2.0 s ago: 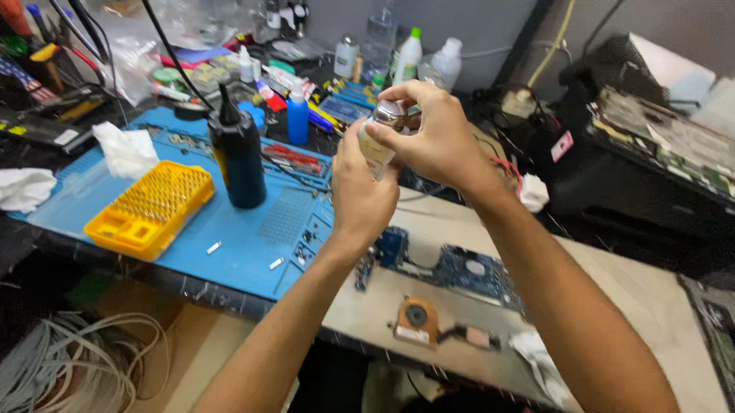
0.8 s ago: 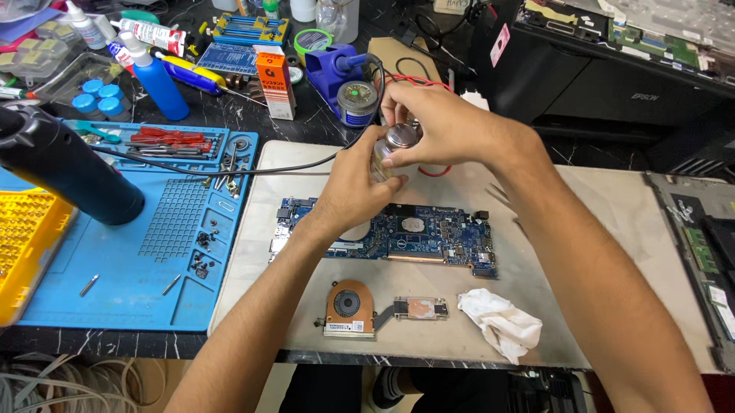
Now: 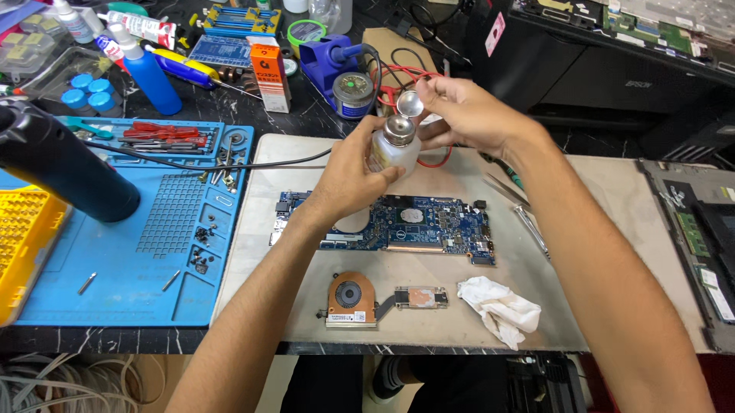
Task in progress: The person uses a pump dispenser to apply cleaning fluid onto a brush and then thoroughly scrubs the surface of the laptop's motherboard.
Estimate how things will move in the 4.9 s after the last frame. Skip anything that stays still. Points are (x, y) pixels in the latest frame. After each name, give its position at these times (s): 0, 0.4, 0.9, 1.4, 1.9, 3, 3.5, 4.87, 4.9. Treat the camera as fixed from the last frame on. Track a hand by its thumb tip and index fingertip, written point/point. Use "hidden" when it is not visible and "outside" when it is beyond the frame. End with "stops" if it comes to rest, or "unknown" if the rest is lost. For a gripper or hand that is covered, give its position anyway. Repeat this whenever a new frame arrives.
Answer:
white pump dispenser bottle with metal flip lid: (395, 147) (393, 151) (395, 150) (395, 150) (395, 150) (400, 149) (501, 164) (569, 258) (569, 258)
green and black toothbrush: (509, 172) (509, 172) (509, 172) (519, 189) (512, 183) (431, 149) (553, 171) outside outside
left hand: (402, 171)/(395, 130) (408, 181)/(380, 117) (402, 217)/(371, 159) (386, 182)/(369, 124) (400, 184)/(373, 120) (411, 159)/(390, 123) (510, 183)/(498, 134) (556, 343)/(534, 254) (543, 357)/(531, 275)
right hand: (416, 82)/(405, 106) (438, 140)/(438, 133) (537, 178)/(534, 167) (528, 181)/(529, 181) (512, 183)/(523, 186) (452, 154)/(464, 168) (572, 180)/(578, 192) (650, 291)/(658, 308) (649, 291)/(657, 307)

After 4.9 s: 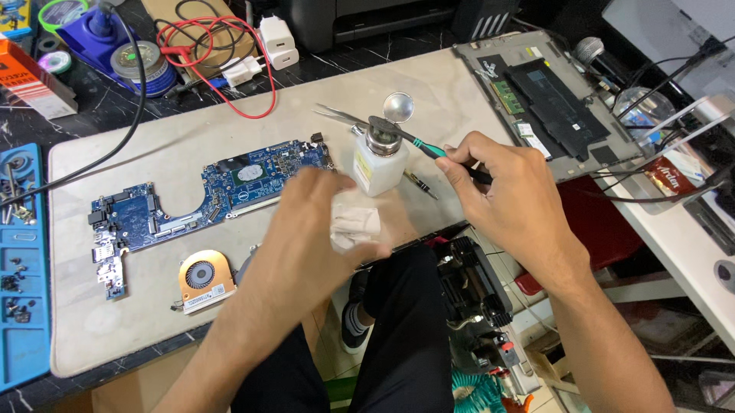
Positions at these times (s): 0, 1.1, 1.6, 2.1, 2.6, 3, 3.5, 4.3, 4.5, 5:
green and black toothbrush: (432, 150) (428, 151) (432, 158) (432, 156) (436, 150) (434, 156) (438, 147) (433, 151) (458, 145) (348, 273)
left hand: (388, 256)/(354, 188) (357, 173)/(356, 90) (395, 176)/(372, 132) (393, 177)/(371, 136) (391, 174)/(369, 134) (393, 175)/(372, 135) (393, 175)/(371, 133) (394, 172)/(369, 129) (395, 173)/(370, 125) (249, 269)/(230, 229)
right hand: (442, 162)/(454, 173) (439, 165)/(448, 174) (443, 172)/(458, 186) (446, 165)/(456, 188) (447, 159)/(457, 182) (448, 164)/(456, 191) (449, 159)/(457, 181) (448, 159)/(456, 180) (471, 163)/(476, 171) (358, 299)/(361, 297)

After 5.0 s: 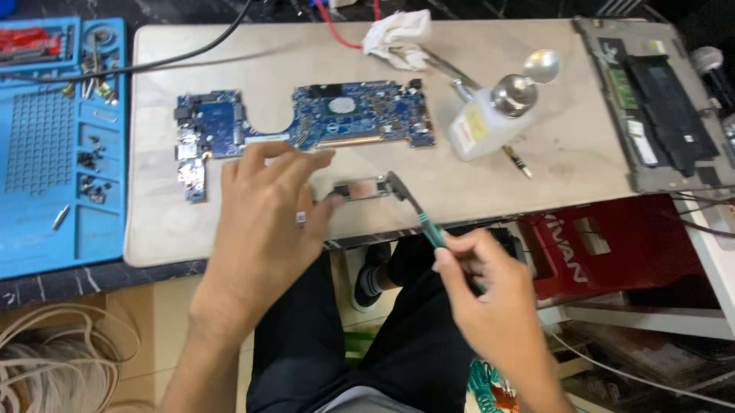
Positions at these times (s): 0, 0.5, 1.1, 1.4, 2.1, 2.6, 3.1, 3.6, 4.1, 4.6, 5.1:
green and black toothbrush: (431, 229) (385, 231) (386, 230) (389, 227) (407, 221) (387, 228) (415, 223) (407, 223) (388, 229) (405, 220) (419, 218)
left hand: (341, 200)/(330, 153) (343, 199)/(335, 199) (345, 199)/(336, 212) (344, 197)/(339, 211) (344, 198)/(339, 211) (344, 198)/(339, 211) (341, 198)/(338, 212) (340, 199)/(336, 210) stops
right hand: (438, 258)/(439, 257) (394, 252)/(390, 250) (398, 249)/(395, 256) (400, 244)/(398, 251) (419, 250)/(412, 236) (398, 245)/(398, 252) (425, 244)/(421, 237) (420, 247)/(413, 241) (400, 249)/(396, 250) (415, 245)/(411, 238) (429, 238)/(425, 233)

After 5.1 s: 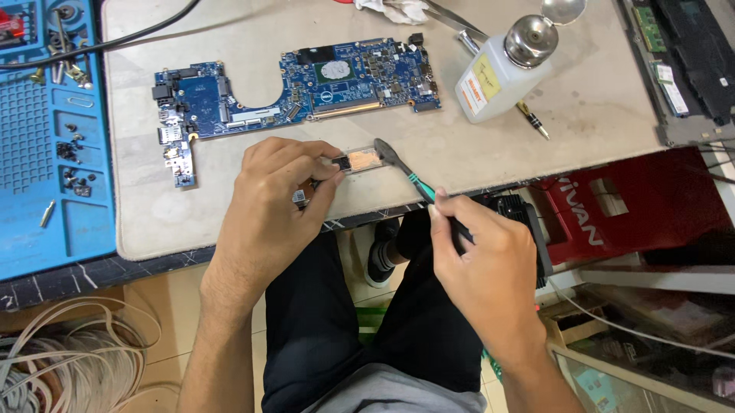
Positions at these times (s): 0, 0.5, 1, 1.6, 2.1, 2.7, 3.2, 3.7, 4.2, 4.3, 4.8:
green and black toothbrush: (425, 190) (416, 190) (395, 202) (524, 154) stops
crumpled white tissue: (392, 9) (392, 9) (392, 9) (392, 9) (392, 9) outside (362, 152) (365, 163) (353, 164) (359, 158) (367, 158)
right hand: (437, 211)/(433, 207) (430, 216)/(424, 209) (409, 224)/(406, 223) (540, 166)/(536, 156) (536, 156)/(540, 131) outside (398, 169)/(363, 146) (397, 172)/(358, 156) (379, 172)/(347, 162) (394, 162)/(356, 151) (400, 162)/(362, 153)

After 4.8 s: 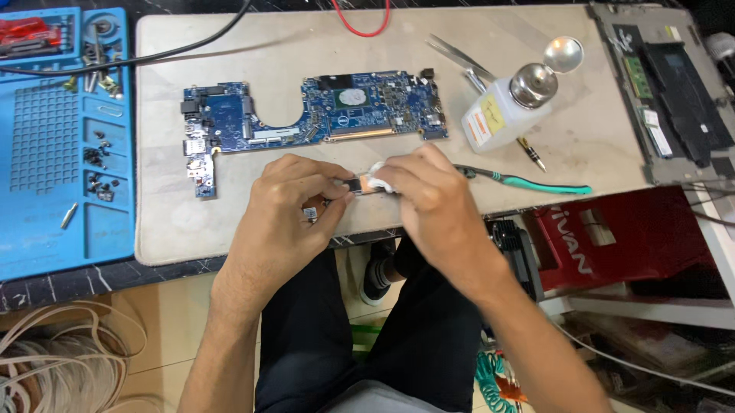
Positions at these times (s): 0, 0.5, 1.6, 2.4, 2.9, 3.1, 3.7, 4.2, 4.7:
crumpled white tissue: (379, 178) (381, 178) (379, 175) (384, 179) (399, 157) (416, 162) (412, 158) (400, 174) (394, 179)
right hand: (408, 182)/(373, 172) (407, 180)/(374, 175) (393, 181)/(368, 174) (387, 171)/(386, 180) (374, 161)/(381, 177) (391, 168)/(389, 172) (383, 163)/(382, 166) (385, 179)/(384, 174) (368, 186)/(372, 182)

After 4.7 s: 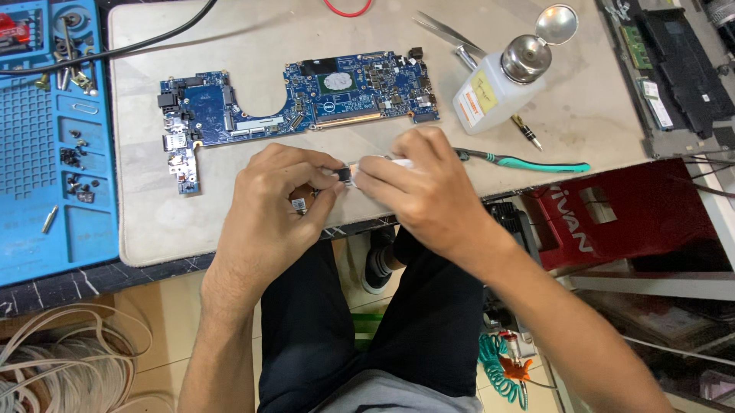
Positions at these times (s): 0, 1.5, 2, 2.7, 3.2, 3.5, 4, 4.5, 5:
crumpled white tissue: (385, 168) (384, 154) (361, 174) (355, 169) (371, 164) (365, 164) (368, 161) (383, 181) (371, 183)
right hand: (359, 175)/(363, 172) (367, 149)/(365, 157) (354, 175)/(351, 167) (356, 163)/(343, 165) (400, 158)/(392, 162) (394, 157)/(373, 159) (386, 152)/(373, 161) (428, 181)/(378, 173) (372, 169)/(366, 172)

